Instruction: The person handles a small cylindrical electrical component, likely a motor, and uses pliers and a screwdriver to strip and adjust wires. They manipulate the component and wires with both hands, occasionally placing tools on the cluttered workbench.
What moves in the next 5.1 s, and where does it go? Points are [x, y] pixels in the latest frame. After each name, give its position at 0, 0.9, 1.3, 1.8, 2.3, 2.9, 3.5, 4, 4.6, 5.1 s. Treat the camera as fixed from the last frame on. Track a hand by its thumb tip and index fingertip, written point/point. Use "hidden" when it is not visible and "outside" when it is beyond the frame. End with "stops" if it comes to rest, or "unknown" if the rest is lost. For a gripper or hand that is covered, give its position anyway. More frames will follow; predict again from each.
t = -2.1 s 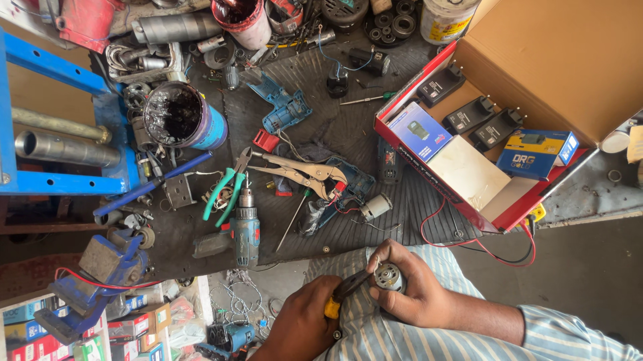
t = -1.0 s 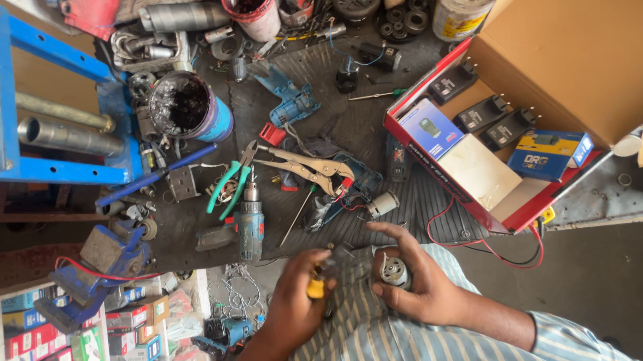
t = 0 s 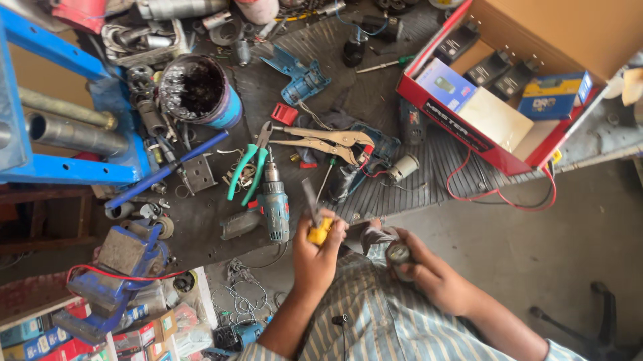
small silver cylindrical motor: [400, 257] [467, 241] [458, 174] [483, 148] [476, 148] [467, 154] [433, 190] [434, 197] [429, 194] [427, 194]
yellow-handled long-nose pliers: [318, 227] [420, 204] [417, 196] [391, 179] [390, 190] [385, 193] [371, 212] [374, 227] stops
short white wire: [429, 229] [487, 203] [460, 124] [433, 127] [425, 129] [410, 129] [416, 163] [412, 170] stops
left hand: [347, 225]/[336, 218] [425, 209]/[431, 192] [418, 179]/[428, 170] [405, 181]/[394, 158] [404, 197]/[397, 167] [402, 203]/[387, 176] [379, 220]/[365, 198] [387, 231]/[371, 210] [385, 234]/[370, 209] [383, 235]/[367, 207]
right hand: [406, 269]/[393, 228] [452, 226]/[451, 237] [443, 167]/[433, 175] [453, 151]/[446, 154] [441, 153]/[438, 156] [432, 157]/[431, 160] [420, 205]/[422, 154] [424, 211]/[418, 155] [416, 207]/[407, 157] [416, 207]/[406, 158]

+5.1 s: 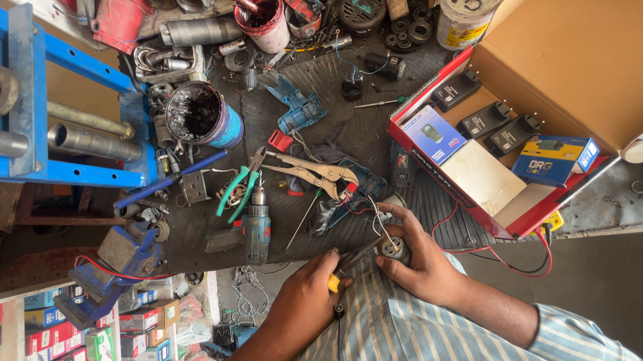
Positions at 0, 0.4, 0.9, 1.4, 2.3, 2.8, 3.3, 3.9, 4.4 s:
small silver cylindrical motor: [394, 251] [395, 253] [395, 254] [394, 253] [394, 252] [396, 266] [399, 260] [398, 255] [397, 251]
yellow-handled long-nose pliers: [339, 276] [339, 279] [339, 281] [339, 280] [341, 281] [341, 288] stops
left hand: [345, 284]/[336, 252] [344, 287]/[336, 255] [343, 290]/[335, 258] [340, 289]/[334, 256] [331, 295]/[334, 260] [330, 302]/[336, 271] [331, 304]/[336, 271] [334, 304]/[338, 272] [329, 290]/[331, 265]
right hand: [380, 262]/[379, 209] [381, 266]/[380, 211] [381, 266]/[381, 210] [380, 266]/[380, 210] [377, 260]/[397, 214] [380, 271]/[369, 259] [379, 270]/[402, 208] [372, 270]/[405, 196] [366, 275]/[385, 191]

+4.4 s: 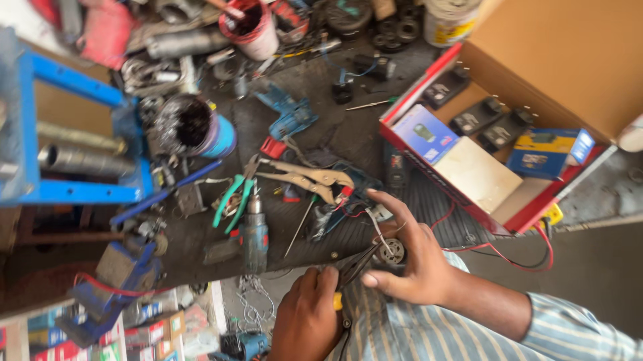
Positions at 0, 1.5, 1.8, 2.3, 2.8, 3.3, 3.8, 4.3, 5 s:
small silver cylindrical motor: [392, 252] [384, 264] [383, 268] [373, 278] [374, 273] [389, 233] [356, 176] [330, 130] [330, 130]
yellow-handled long-nose pliers: [341, 292] [328, 290] [339, 284] [343, 289] [341, 283] [318, 262] [312, 259] [286, 282] [264, 286]
short white wire: [378, 230] [307, 278] [352, 259] [360, 263] [350, 247] hidden hidden hidden hidden
left hand: [329, 294]/[329, 268] [366, 278]/[345, 263] [369, 275]/[360, 259] [364, 289]/[355, 263] [361, 280]/[354, 261] [343, 257]/[338, 254] [329, 263]/[327, 254] [297, 291]/[299, 279] [270, 296]/[272, 266]
right hand: [362, 277]/[376, 191] [379, 335]/[380, 208] [371, 337]/[371, 218] [364, 341]/[357, 221] [363, 336]/[359, 216] [363, 257]/[367, 203] [344, 149]/[330, 126] [291, 234]/[275, 227] [330, 273]/[323, 268]

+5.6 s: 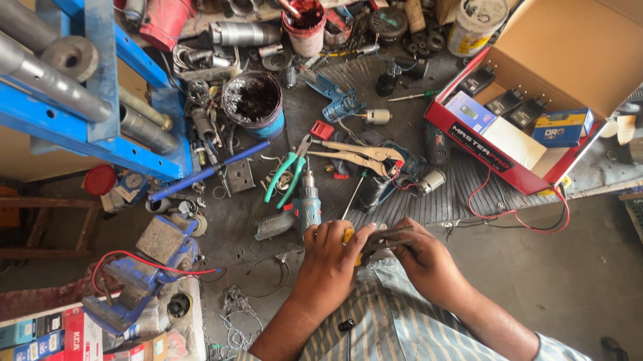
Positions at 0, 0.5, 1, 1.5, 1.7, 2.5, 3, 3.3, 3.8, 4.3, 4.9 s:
yellow-handled long-nose pliers: [357, 242] [362, 239] [307, 191] [257, 189] [301, 185] [412, 194] [414, 196] [418, 192] [409, 186] [339, 179] [281, 187]
short white wire: hidden hidden hidden hidden [412, 189] hidden hidden hidden hidden hidden [445, 169]
left hand: [351, 254]/[372, 223] [356, 243]/[373, 211] [334, 197]/[313, 174] [269, 188]/[257, 156] [343, 189]/[317, 153] [405, 192]/[414, 169] [412, 196]/[416, 172] [437, 188]/[428, 177] [437, 188]/[428, 185] [371, 166]/[367, 168] [376, 183]/[369, 177]
right hand: [390, 247]/[382, 242] [390, 242]/[383, 235] [400, 221]/[396, 220] [414, 196]/[408, 198] [420, 194]/[413, 200] [445, 195]/[444, 194] [448, 190]/[448, 197] [449, 182]/[447, 189] [462, 173]/[461, 176] [473, 170]/[471, 176] [468, 154]/[464, 170]

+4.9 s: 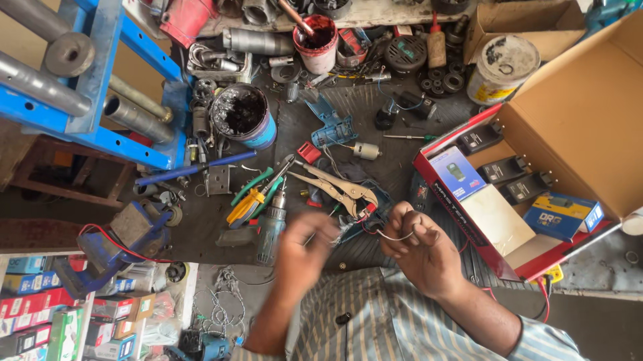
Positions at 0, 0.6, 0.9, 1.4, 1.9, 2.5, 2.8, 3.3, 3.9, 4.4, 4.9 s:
small silver cylindrical motor: [366, 150] [366, 150] [366, 150] [366, 150] [366, 150] [366, 150] [366, 152] [386, 179] [411, 244] [402, 245] [396, 245]
short white wire: [395, 237] [343, 204] [336, 234] [316, 259] [310, 265] [293, 259] [308, 259] [338, 258] [388, 256] [385, 258] hidden
left hand: [325, 229]/[323, 221] [325, 212]/[325, 207] [336, 243]/[340, 238] [319, 269]/[320, 267] [313, 284]/[312, 259] [299, 262]/[293, 257] [297, 244]/[294, 241] [314, 225]/[312, 218] [387, 262]/[385, 252] [384, 266]/[380, 255] [389, 261]/[387, 243]
right hand: [422, 228]/[417, 243] [360, 209]/[360, 206] [357, 249]/[335, 236] [330, 270]/[315, 256] [328, 282]/[316, 268] [336, 221]/[331, 213] [337, 164]/[341, 137] [368, 183]/[370, 164] [409, 266]/[399, 233] [402, 268]/[393, 238] [398, 263]/[397, 228]

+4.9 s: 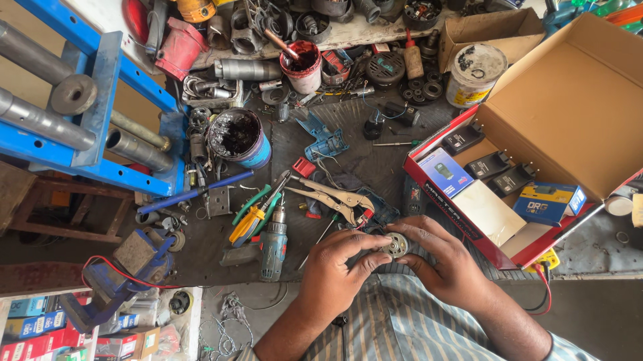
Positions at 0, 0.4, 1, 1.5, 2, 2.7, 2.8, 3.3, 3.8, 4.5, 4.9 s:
small silver cylindrical motor: [396, 246] [393, 247] [390, 252] [388, 255] [388, 261] [391, 246] [391, 248] [394, 252] stops
left hand: [389, 258]/[385, 240] [381, 253]/[374, 245] [373, 254]/[372, 252] [368, 259]/[371, 248] [370, 272]/[364, 264] [368, 257]/[381, 240] [372, 259]/[382, 244] [372, 264]/[377, 256] [360, 252]/[365, 242] [368, 257]/[366, 249] [364, 265]/[361, 256]
right hand: [399, 260]/[394, 227] [398, 262]/[390, 229] [395, 267]/[385, 235] [395, 267]/[387, 235] [394, 274]/[381, 245] [393, 264]/[384, 240] [393, 266]/[384, 240] [401, 263]/[387, 250] [387, 268]/[381, 242] [390, 271]/[384, 237] [388, 274]/[380, 241]

